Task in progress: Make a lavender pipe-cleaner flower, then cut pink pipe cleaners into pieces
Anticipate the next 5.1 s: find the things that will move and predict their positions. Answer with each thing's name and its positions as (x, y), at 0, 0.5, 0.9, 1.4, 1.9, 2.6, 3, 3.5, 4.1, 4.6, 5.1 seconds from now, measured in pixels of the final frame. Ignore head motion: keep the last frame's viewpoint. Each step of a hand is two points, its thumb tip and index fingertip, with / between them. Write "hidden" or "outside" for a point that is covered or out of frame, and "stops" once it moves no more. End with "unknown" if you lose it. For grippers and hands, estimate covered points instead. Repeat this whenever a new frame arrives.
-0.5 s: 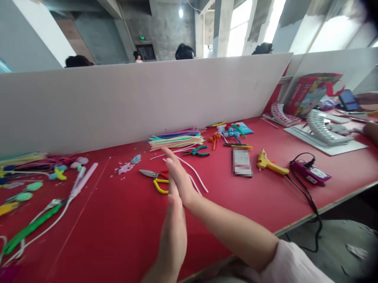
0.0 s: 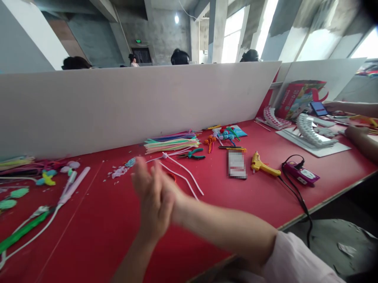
pair of lavender pipe cleaners: (183, 173) (183, 173) (183, 176) (179, 175) (169, 207) (157, 212) (154, 212) (155, 209) (147, 203) (149, 192) (157, 190)

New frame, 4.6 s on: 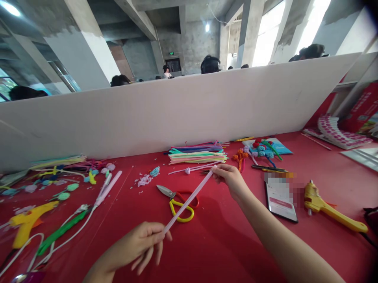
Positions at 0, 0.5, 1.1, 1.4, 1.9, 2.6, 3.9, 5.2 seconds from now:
pair of lavender pipe cleaners: (171, 222) (179, 221) (133, 203) (137, 166) (134, 194) (158, 207) (175, 211) (173, 173)
bundle of pastel pipe cleaners: (198, 157) (198, 157) (198, 157) (196, 158) (195, 147) (187, 176) (205, 210) (246, 192)
left hand: (165, 231)/(169, 242) (184, 196)/(188, 184) (152, 164)/(157, 168) (144, 165)/(151, 169) (147, 162)/(152, 165) (184, 177)/(183, 174) (194, 177)/(192, 179) (189, 165)/(191, 163)
right hand: (215, 167)/(214, 172) (211, 169)/(210, 174) (205, 158)/(205, 156) (195, 159)/(196, 154) (193, 152)/(195, 151) (189, 178)/(189, 162) (199, 174)/(197, 174) (242, 148)/(238, 150)

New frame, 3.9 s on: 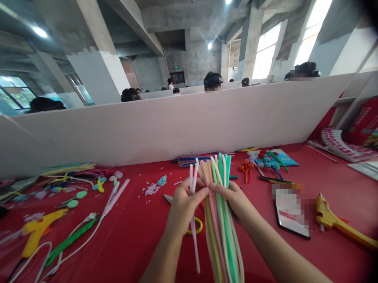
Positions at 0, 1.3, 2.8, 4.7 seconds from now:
pair of lavender pipe cleaners: (193, 220) (185, 182) (219, 187) (235, 186)
bundle of pastel pipe cleaners: (220, 220) (257, 205) (270, 187) hidden
left hand: (208, 187)/(205, 189) (198, 174)/(200, 173) (222, 188)/(220, 188) unknown
right hand: (213, 185)/(209, 184) (252, 160)/(248, 162) (272, 152)/(266, 153) (243, 163)/(241, 166)

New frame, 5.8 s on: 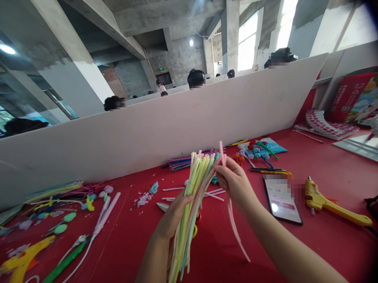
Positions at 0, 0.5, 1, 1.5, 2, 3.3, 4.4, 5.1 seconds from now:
bundle of pastel pipe cleaners: (189, 214) (173, 205) (186, 204) (171, 197) (180, 196) (184, 196) (167, 186) (184, 176)
pink pipe cleaners: (230, 204) (281, 161) (237, 200) (294, 168) (220, 175) (214, 178) hidden (263, 183)
left hand: (192, 195)/(201, 199) (174, 189)/(180, 187) (191, 207)/(195, 190) (173, 201)/(176, 185) (180, 205)/(182, 188) (181, 207)/(187, 191) (175, 184)/(178, 171) (179, 257)/(195, 216)
right hand: (217, 166)/(217, 168) (290, 136)/(277, 134) (216, 169)/(215, 172) (333, 138)/(337, 142) (208, 182)/(206, 182) (207, 183)/(210, 185) unknown

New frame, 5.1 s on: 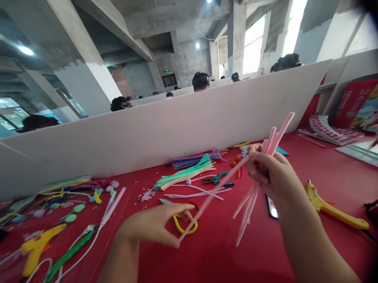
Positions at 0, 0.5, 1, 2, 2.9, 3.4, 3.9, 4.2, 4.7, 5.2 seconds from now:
scissors with red and yellow handles: (179, 212) (179, 212) (179, 212) (179, 212) (179, 212) (195, 218) (228, 207) stops
pink pipe cleaners: (258, 179) (193, 244) (166, 279) (185, 277) (163, 273) (150, 271) (178, 270) (186, 274) (196, 275) (218, 276)
pink pipe cleaners: (251, 193) (189, 247) (163, 275) (181, 278) (159, 273) (148, 271) (174, 271) (176, 271) (172, 267) (172, 213)
left hand: (181, 243)/(195, 208) (201, 208)/(209, 212) (192, 243)/(197, 244) (211, 228)/(214, 233) (187, 224)/(188, 228) (172, 225)/(175, 228) (203, 226)/(206, 228) (208, 230)/(212, 230) (205, 223)/(207, 228) (199, 207)/(203, 210)
right hand: (249, 153)/(251, 159) (201, 190)/(198, 195) (204, 209)/(202, 214) (213, 219)/(213, 216) (204, 224)/(201, 223) (202, 224)/(201, 214) (216, 217)/(215, 216) (214, 216)/(213, 222) (218, 217)/(217, 220) (217, 221)/(221, 228)

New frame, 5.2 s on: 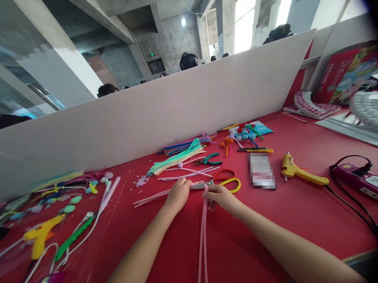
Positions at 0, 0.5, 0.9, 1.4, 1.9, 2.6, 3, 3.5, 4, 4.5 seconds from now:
pink pipe cleaners: (203, 234) (203, 232) (187, 226) (188, 235) (187, 241) (193, 246) (176, 253) (171, 256) stops
pink pipe cleaners: (164, 194) (170, 184) (172, 187) stops
left hand: (189, 186)/(193, 188) (195, 177)/(196, 172) (201, 195)/(206, 190) (199, 207)/(205, 212) (200, 209)/(206, 214) (200, 217)/(207, 216) (201, 207)/(205, 212) (195, 208)/(200, 215) (195, 211)/(199, 219) (195, 212)/(199, 220)
right hand: (203, 194)/(207, 199) (202, 195)/(206, 200) (204, 189)/(203, 193) (201, 196)/(202, 199) (201, 194)/(201, 198) (203, 197)/(203, 202) (200, 204)/(200, 206) (199, 206)/(198, 205) (199, 206)/(199, 210) (198, 208)/(198, 211)

